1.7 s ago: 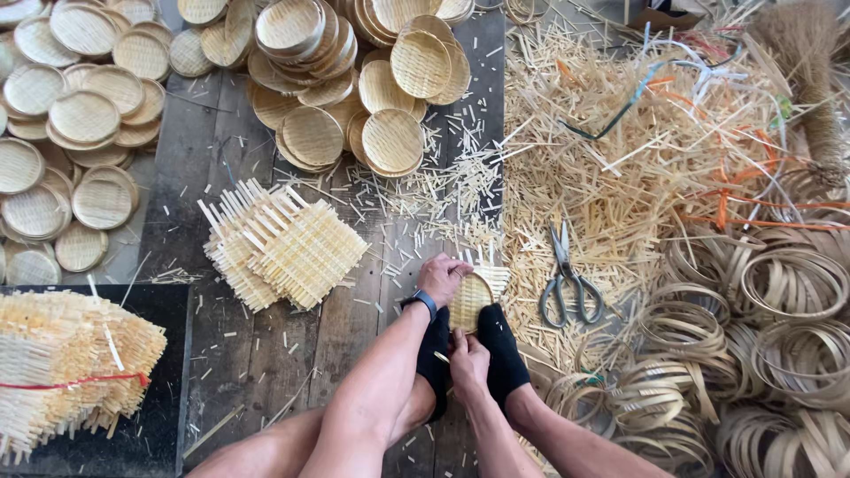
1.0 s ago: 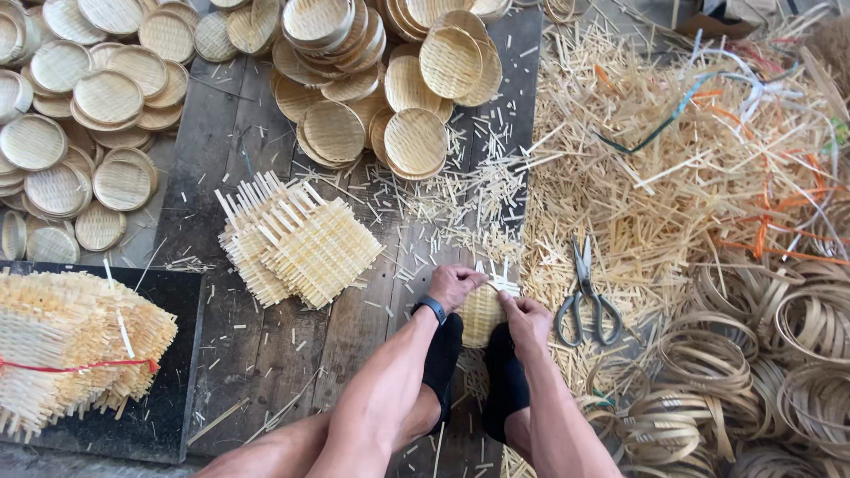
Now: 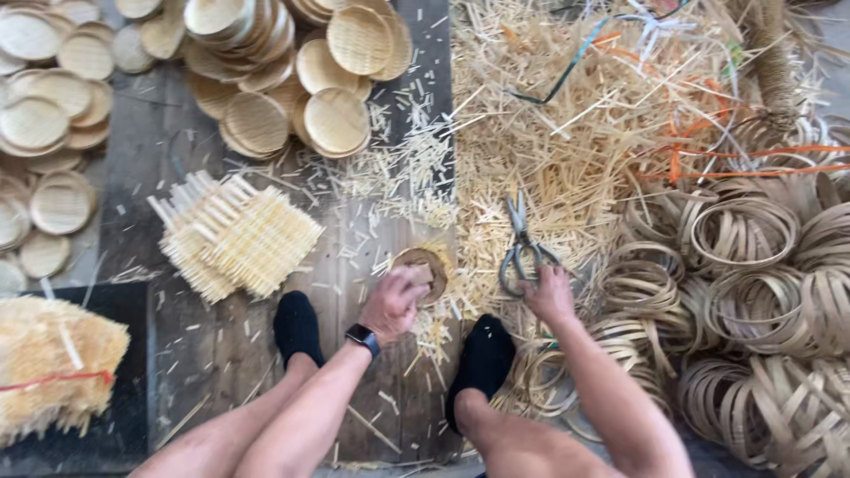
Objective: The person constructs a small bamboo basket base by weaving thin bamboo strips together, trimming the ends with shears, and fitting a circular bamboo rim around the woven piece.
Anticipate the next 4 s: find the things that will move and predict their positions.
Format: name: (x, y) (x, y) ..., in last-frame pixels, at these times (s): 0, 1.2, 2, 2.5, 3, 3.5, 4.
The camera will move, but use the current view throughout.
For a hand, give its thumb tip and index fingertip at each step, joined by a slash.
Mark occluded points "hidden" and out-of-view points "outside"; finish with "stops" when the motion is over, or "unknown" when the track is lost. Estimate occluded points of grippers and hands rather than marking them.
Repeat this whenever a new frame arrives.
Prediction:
round woven bamboo basket: (420, 275) (428, 240) (433, 244) (426, 253) (435, 261) (454, 257) (440, 261)
metal shears: (522, 243) (477, 257) (478, 253) (485, 255) (496, 263) (502, 254) (486, 255)
wooden disc with block handle: (421, 275) (429, 242) (434, 247) (427, 253) hidden hidden hidden
left hand: (411, 302)/(424, 288) (448, 254)/(420, 225) (441, 264)/(433, 229) (442, 264)/(432, 233) (444, 271)/(451, 248) (474, 262)/(472, 243) (460, 258)/(458, 254)
right hand: (520, 282)/(540, 267) (487, 285)/(507, 276) (498, 267)/(512, 259) (504, 266)/(516, 264) (515, 278)/(529, 268) (481, 265)/(491, 252) (484, 269)/(496, 257)

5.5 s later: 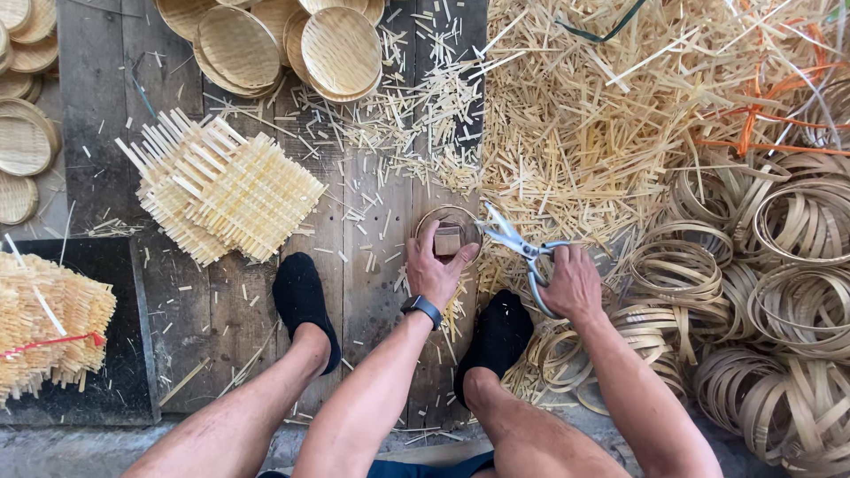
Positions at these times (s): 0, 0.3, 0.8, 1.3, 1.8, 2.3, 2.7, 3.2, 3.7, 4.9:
round woven bamboo basket: (448, 236) (447, 237) (452, 245) (457, 244) (467, 255) (460, 253) (459, 260) (451, 261) outside hidden
metal shears: (526, 251) (512, 249) (509, 242) (552, 214) stops
wooden disc with block handle: (448, 239) (446, 241) (454, 249) (457, 245) (466, 255) (460, 251) (463, 264) (458, 269) (486, 267) (436, 252)
square woven bamboo mat: (263, 198) (263, 198) (263, 198) (263, 198) (263, 198) (263, 198) (263, 198) (263, 198) (263, 198) (200, 174)
left hand: (477, 250)/(433, 222) (472, 249)/(434, 222) (450, 264)/(452, 227) (445, 225)/(430, 216) (454, 233)/(445, 227) (442, 268)/(445, 264) (440, 263)/(435, 248) (437, 237)/(445, 249) (253, 54)/(305, 70) (242, 218)/(227, 180)
right hand: (531, 273)/(558, 254) (520, 265)/(544, 257) (519, 263)/(549, 241) (532, 249)/(559, 229) (496, 241)/(497, 242) (486, 269)/(487, 273) (498, 266)/(497, 268) (466, 276)/(469, 277) (510, 269)/(495, 281) (477, 252)/(472, 255)

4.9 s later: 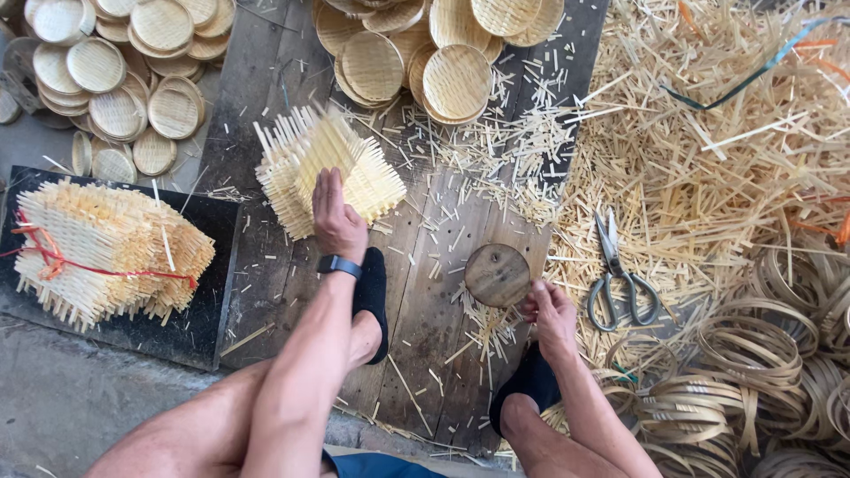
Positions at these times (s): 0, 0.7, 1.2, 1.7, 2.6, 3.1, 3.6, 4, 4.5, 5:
square woven bamboo mat: (327, 157) (497, 274) (496, 267) (505, 280) stops
thin bamboo rim ring: hidden hidden hidden hidden (606, 375) (590, 335) (577, 391) (538, 329) (526, 277) (519, 259)
left hand: (342, 202)/(342, 167) (467, 270)/(463, 256) (452, 250)/(443, 238) (465, 228)/(457, 211) (608, 315)/(619, 331) (573, 291)/(586, 291) (575, 267)/(549, 330) (523, 243)/(537, 282) (516, 250)/(503, 269) (489, 242)/(487, 232)
right hand: (538, 283)/(531, 286) (525, 281)/(529, 274) (654, 322)/(653, 306) (717, 295)/(708, 283) (643, 350)/(640, 327) (774, 401)/(815, 378) (577, 352)/(567, 330) (551, 280)/(555, 265) (568, 261)/(572, 292) (556, 271)/(553, 269)

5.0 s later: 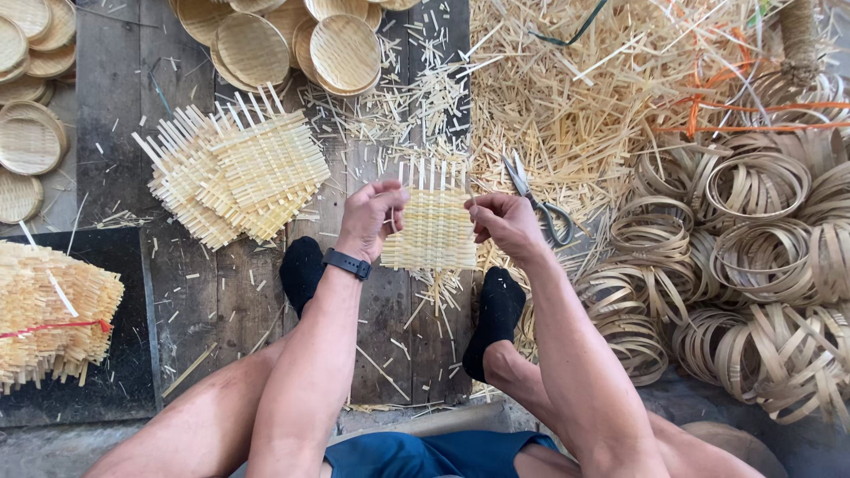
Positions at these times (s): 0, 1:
thin bamboo rim ring: (434, 206) (432, 228)
left hand: (401, 196)/(398, 187) (400, 225)/(393, 220)
right hand: (471, 208)/(468, 207) (464, 227)/(467, 224)

